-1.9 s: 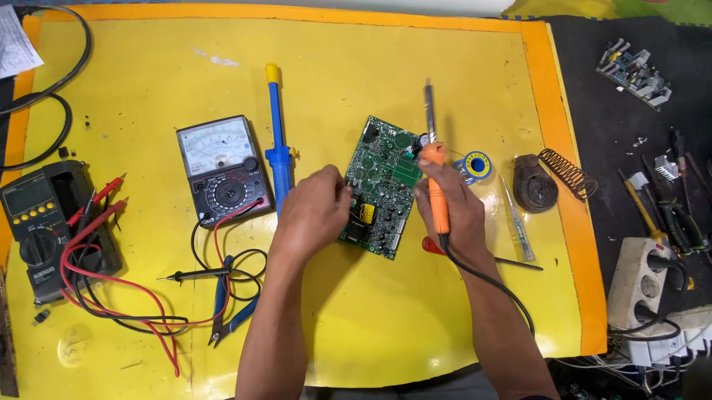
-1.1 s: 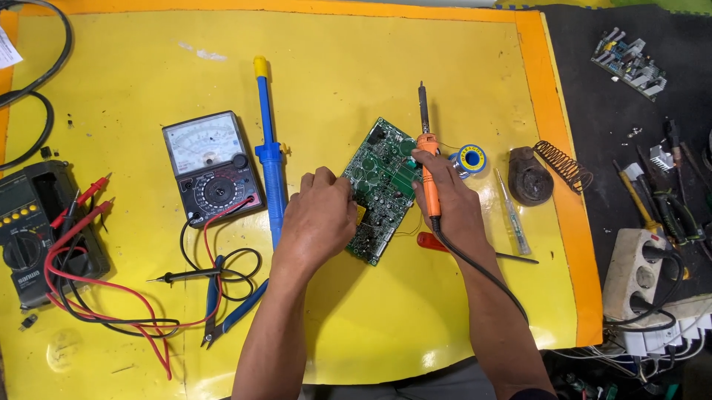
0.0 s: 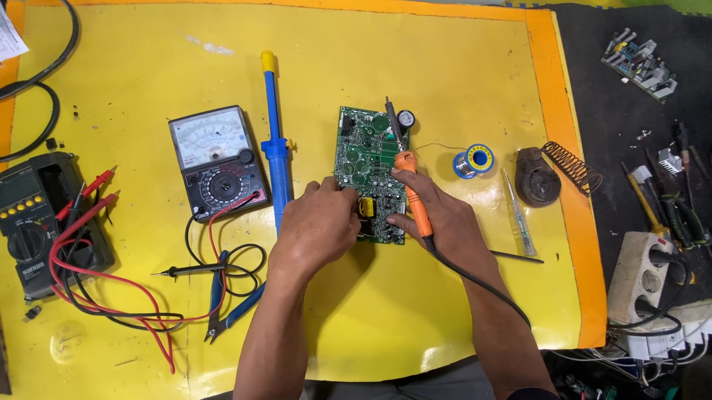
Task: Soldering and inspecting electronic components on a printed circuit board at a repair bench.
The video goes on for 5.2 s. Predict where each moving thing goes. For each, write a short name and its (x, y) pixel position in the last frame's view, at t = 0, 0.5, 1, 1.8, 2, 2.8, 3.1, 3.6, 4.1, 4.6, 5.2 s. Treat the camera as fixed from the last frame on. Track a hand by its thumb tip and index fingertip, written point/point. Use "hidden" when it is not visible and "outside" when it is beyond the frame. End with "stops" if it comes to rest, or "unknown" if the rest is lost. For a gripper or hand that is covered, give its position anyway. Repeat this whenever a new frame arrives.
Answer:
green printed circuit board: (372, 176) (372, 160) (371, 155) (375, 145) (376, 148) (367, 160) stops
orange-handled soldering iron: (408, 176) (425, 160) (402, 175) (417, 166) (415, 154) (423, 144) (401, 171) (387, 179) (447, 191) (436, 212) (430, 210)
left hand: (350, 218)/(347, 217) (368, 216)/(373, 213) (338, 218)/(343, 219) (362, 216)/(363, 213) (344, 207)/(346, 200) (350, 221)/(349, 220) (351, 214)/(349, 214) (355, 222)/(358, 218) (349, 204)/(345, 209) (351, 203)/(345, 207) (349, 203)/(345, 203)
right hand: (391, 218)/(395, 173) (412, 190)/(412, 151) (389, 211)/(386, 173) (403, 194)/(405, 163) (394, 183)/(402, 150) (409, 177)/(405, 145) (386, 207)/(390, 173) (380, 203)/(377, 179) (442, 198)/(437, 184) (439, 204)/(424, 208) (430, 205)/(418, 209)

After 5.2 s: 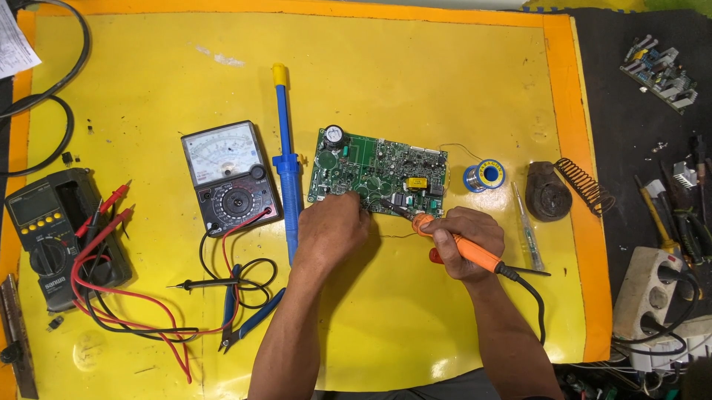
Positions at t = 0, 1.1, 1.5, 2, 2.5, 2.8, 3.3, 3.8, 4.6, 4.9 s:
orange-handled soldering iron: (439, 232) (444, 233) (438, 232) (439, 232) (446, 219) (444, 219) (446, 225) stops
right hand: (440, 228)/(427, 230) (448, 228)/(433, 230) (441, 228)/(427, 230) (441, 228)/(426, 230) (447, 221)/(441, 208) (440, 220)/(439, 208) (446, 218)/(438, 217) stops

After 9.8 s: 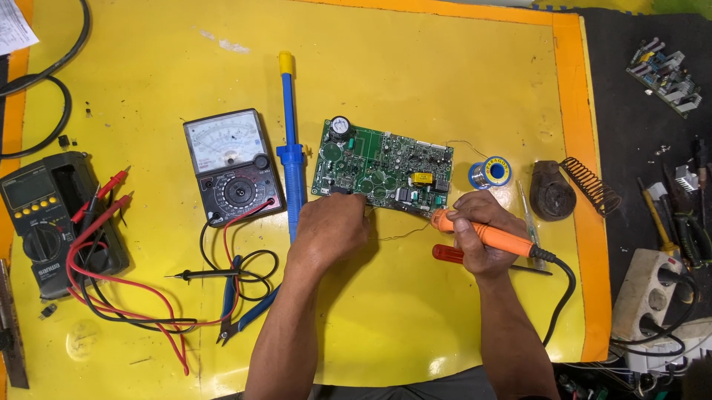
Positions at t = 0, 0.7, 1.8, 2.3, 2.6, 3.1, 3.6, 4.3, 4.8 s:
orange-handled soldering iron: (457, 224) (448, 228) (447, 227) (452, 227) (449, 227) (450, 196) (432, 169) (426, 169) (445, 173)
left hand: (357, 223)/(355, 225) (358, 223)/(355, 225) (358, 223)/(356, 223) (358, 225)/(355, 223) (357, 224)/(355, 223) (359, 224)/(354, 222) (354, 223)/(356, 223) (349, 226)/(355, 229) (381, 253)/(377, 256)
right hand: (459, 218)/(452, 218) (446, 221)/(442, 220) (447, 220)/(442, 220) (453, 221)/(448, 221) (449, 221)/(443, 220) (435, 207)/(441, 191) (424, 189)/(420, 166) (398, 195)/(413, 163) (431, 195)/(432, 167)

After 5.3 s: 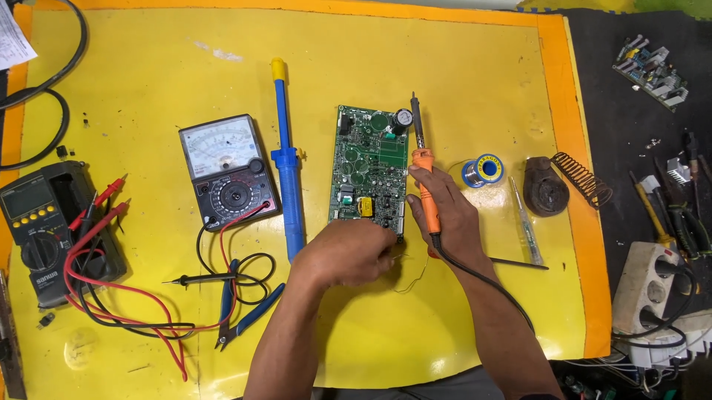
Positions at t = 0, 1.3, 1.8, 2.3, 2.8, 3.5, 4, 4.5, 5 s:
green printed circuit board: (370, 174) (366, 208) (367, 209) (372, 208) (367, 162) (381, 169) (386, 176) stops
orange-handled soldering iron: (424, 172) (436, 166) (446, 167) (472, 180) (517, 186) (452, 213) (435, 211) (433, 212) (420, 217)
left hand: (387, 260)/(385, 266) (381, 228)/(380, 230) (387, 193)/(388, 186) (421, 201)/(418, 196) (352, 172)/(345, 158) (329, 148)/(339, 139) (343, 139)/(360, 130) stops
right hand: (413, 196)/(411, 170) (424, 196)/(424, 164) (427, 190)/(435, 160) (434, 201)/(463, 181) (476, 216)/(514, 190) (453, 226)/(450, 204) (425, 227)/(423, 213) (426, 230)/(420, 216) (417, 228)/(403, 223)

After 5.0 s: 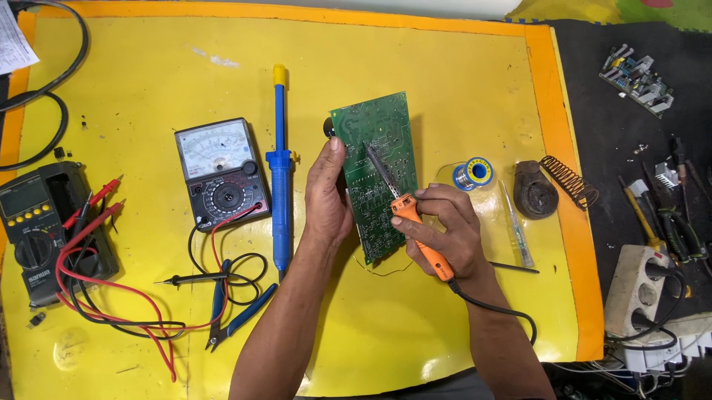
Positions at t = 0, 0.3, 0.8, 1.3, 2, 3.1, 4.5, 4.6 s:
green printed circuit board: (376, 176) (376, 174) (377, 174) (371, 172) (371, 186) (371, 195) (382, 199) (383, 199)
orange-handled soldering iron: (411, 217) (413, 214) (413, 216) (405, 218) (400, 221) (410, 224) (442, 190) (442, 190)
left hand: (337, 139)/(351, 128) (337, 140)/(351, 128) (344, 143)/(352, 130) (324, 134)/(349, 126) (323, 133)/(346, 135) (322, 134)/(346, 138) (329, 148)/(345, 149) (330, 148)/(345, 150)
right hand: (407, 227)/(394, 222) (409, 227)/(397, 218) (409, 231)/(396, 223) (401, 230)/(385, 225) (390, 236)/(383, 228) (400, 233)/(401, 217) (449, 184)/(444, 175) (451, 183)/(446, 174)

